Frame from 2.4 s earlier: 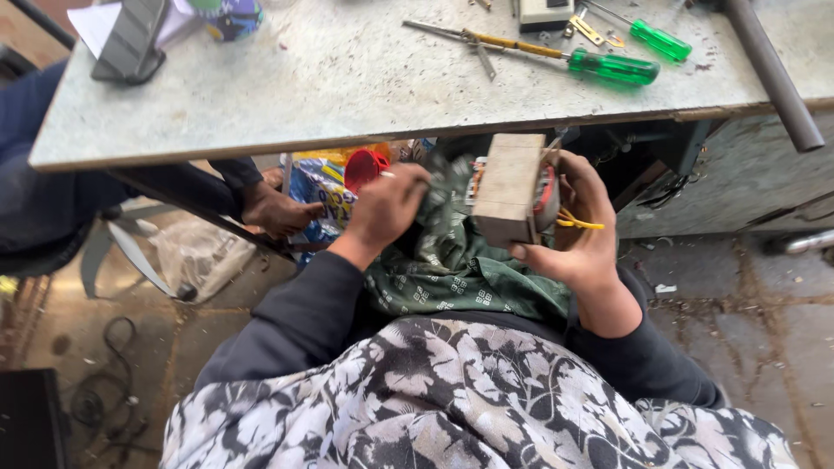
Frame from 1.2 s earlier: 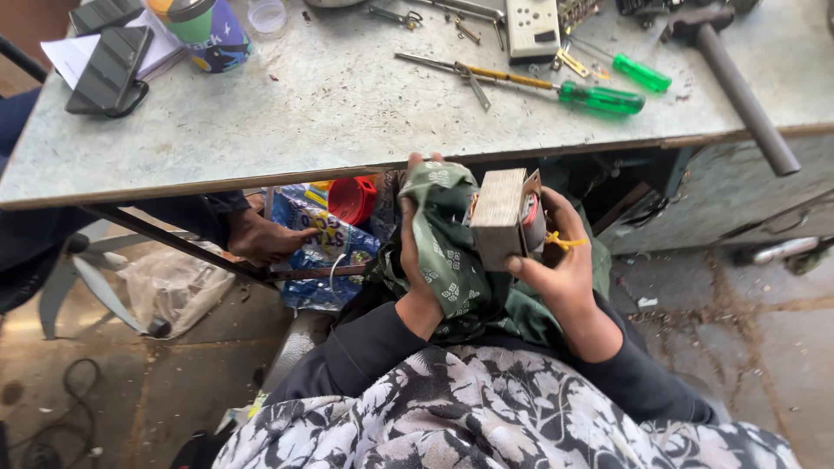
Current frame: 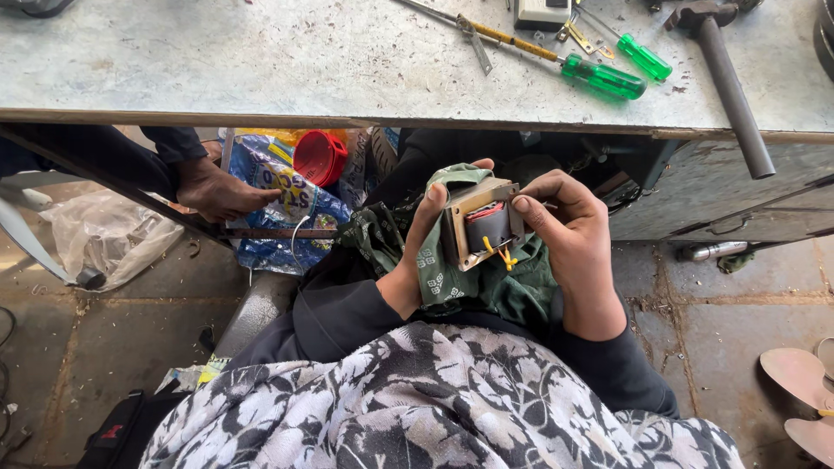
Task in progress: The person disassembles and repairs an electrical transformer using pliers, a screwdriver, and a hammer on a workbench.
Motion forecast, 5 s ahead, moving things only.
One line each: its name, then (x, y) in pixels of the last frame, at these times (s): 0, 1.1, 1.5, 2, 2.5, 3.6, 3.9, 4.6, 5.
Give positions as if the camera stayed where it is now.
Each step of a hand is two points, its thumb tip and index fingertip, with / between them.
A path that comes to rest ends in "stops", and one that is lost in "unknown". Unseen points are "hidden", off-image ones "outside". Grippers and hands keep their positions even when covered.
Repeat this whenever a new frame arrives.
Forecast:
transformer with yellow wires: (481, 224) (456, 195) (469, 204) (465, 215) (462, 222) (476, 235) (475, 236) (469, 209) (476, 211)
green patterned cloth: (450, 261) (434, 260) (434, 263) (422, 257) (418, 261) (418, 235) (418, 236) (418, 227) (423, 227)
left hand: (433, 185)/(485, 167) (395, 161)/(472, 167) (405, 170)/(478, 175) (395, 185)/(459, 163) (391, 197)/(449, 164) (466, 287)/(442, 175) (467, 289)/(440, 176) (440, 235)/(432, 155) (450, 225)/(449, 163)
right hand: (519, 201)/(520, 200) (473, 240)/(495, 206) (473, 236)/(498, 225) (455, 279)/(493, 245) (448, 290)/(491, 253) (468, 305)/(506, 252) (483, 294)/(508, 250) (464, 271)/(475, 232) (472, 271)/(478, 234)

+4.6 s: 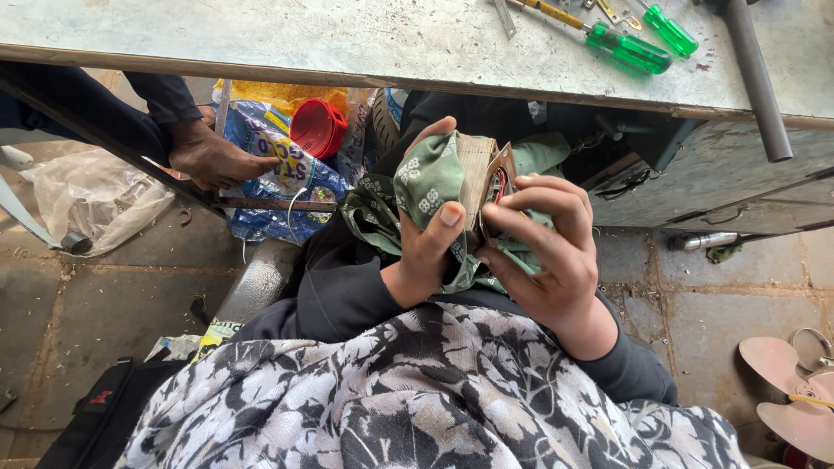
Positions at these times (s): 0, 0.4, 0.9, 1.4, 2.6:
transformer with yellow wires: (485, 185) (492, 188) (497, 187) (504, 200) outside
green patterned cloth: (430, 202) (434, 203) (443, 204) (462, 213) (448, 134)
left hand: (455, 212)/(446, 126) (464, 201)/(464, 136) (467, 196)/(478, 133) (476, 196)/(499, 147) outside
right hand: (476, 251)/(491, 210) (483, 251)/(494, 213) (498, 243)/(489, 209) (506, 236)/(502, 219) outside

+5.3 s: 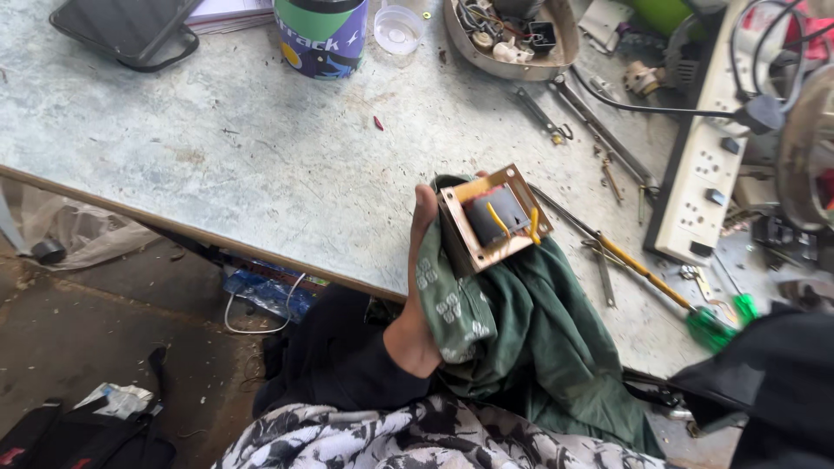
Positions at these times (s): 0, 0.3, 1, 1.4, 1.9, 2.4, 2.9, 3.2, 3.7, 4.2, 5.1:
transformer with yellow wires: (491, 219) (492, 208) (487, 196) (515, 223) (524, 239) (530, 240) (454, 184) (472, 186) (484, 205) (484, 214) (491, 240)
green patterned cloth: (521, 326) (518, 333) (522, 333) (516, 321) (497, 324) (499, 322) (511, 334) (492, 313) (487, 321) (487, 331) (488, 362)
pink-handled pliers: hidden hidden (523, 461) (534, 404) (537, 370) (539, 363) (548, 277) (548, 279) (564, 300) (552, 324) (553, 351)
left hand: (414, 186)/(494, 180) (416, 176)/(511, 184) (414, 171)/(491, 160) (447, 197)/(503, 170) (472, 219)/(515, 174) (484, 221)/(510, 169) (395, 200)/(470, 168) (442, 199)/(432, 161) (483, 219)/(434, 153) (459, 225)/(433, 159) (472, 271)/(444, 176)

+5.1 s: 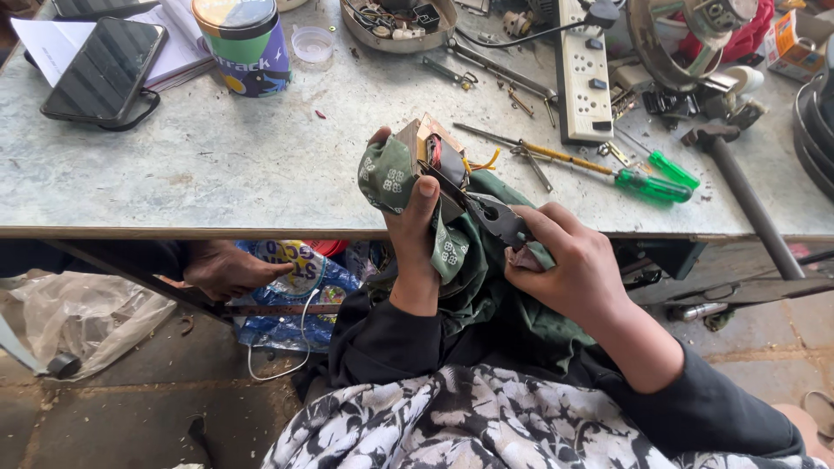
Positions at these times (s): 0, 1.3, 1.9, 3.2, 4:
transformer with yellow wires: (435, 162) (441, 197) (432, 214) (473, 237) (554, 328)
green patterned cloth: (469, 258) (523, 288) (516, 293) (527, 311) (583, 335)
pink-handled pliers: (519, 237) (511, 376) (545, 374) (551, 401) (576, 427)
left hand: (425, 180)/(386, 133) (373, 187)/(452, 165) (362, 203)/(432, 180) (393, 215)/(472, 197) (506, 309)/(546, 242)
right hand: (513, 258)/(513, 210) (510, 408)/(505, 354) (550, 430)/(535, 348) (542, 446)/(543, 364) outside/(563, 376)

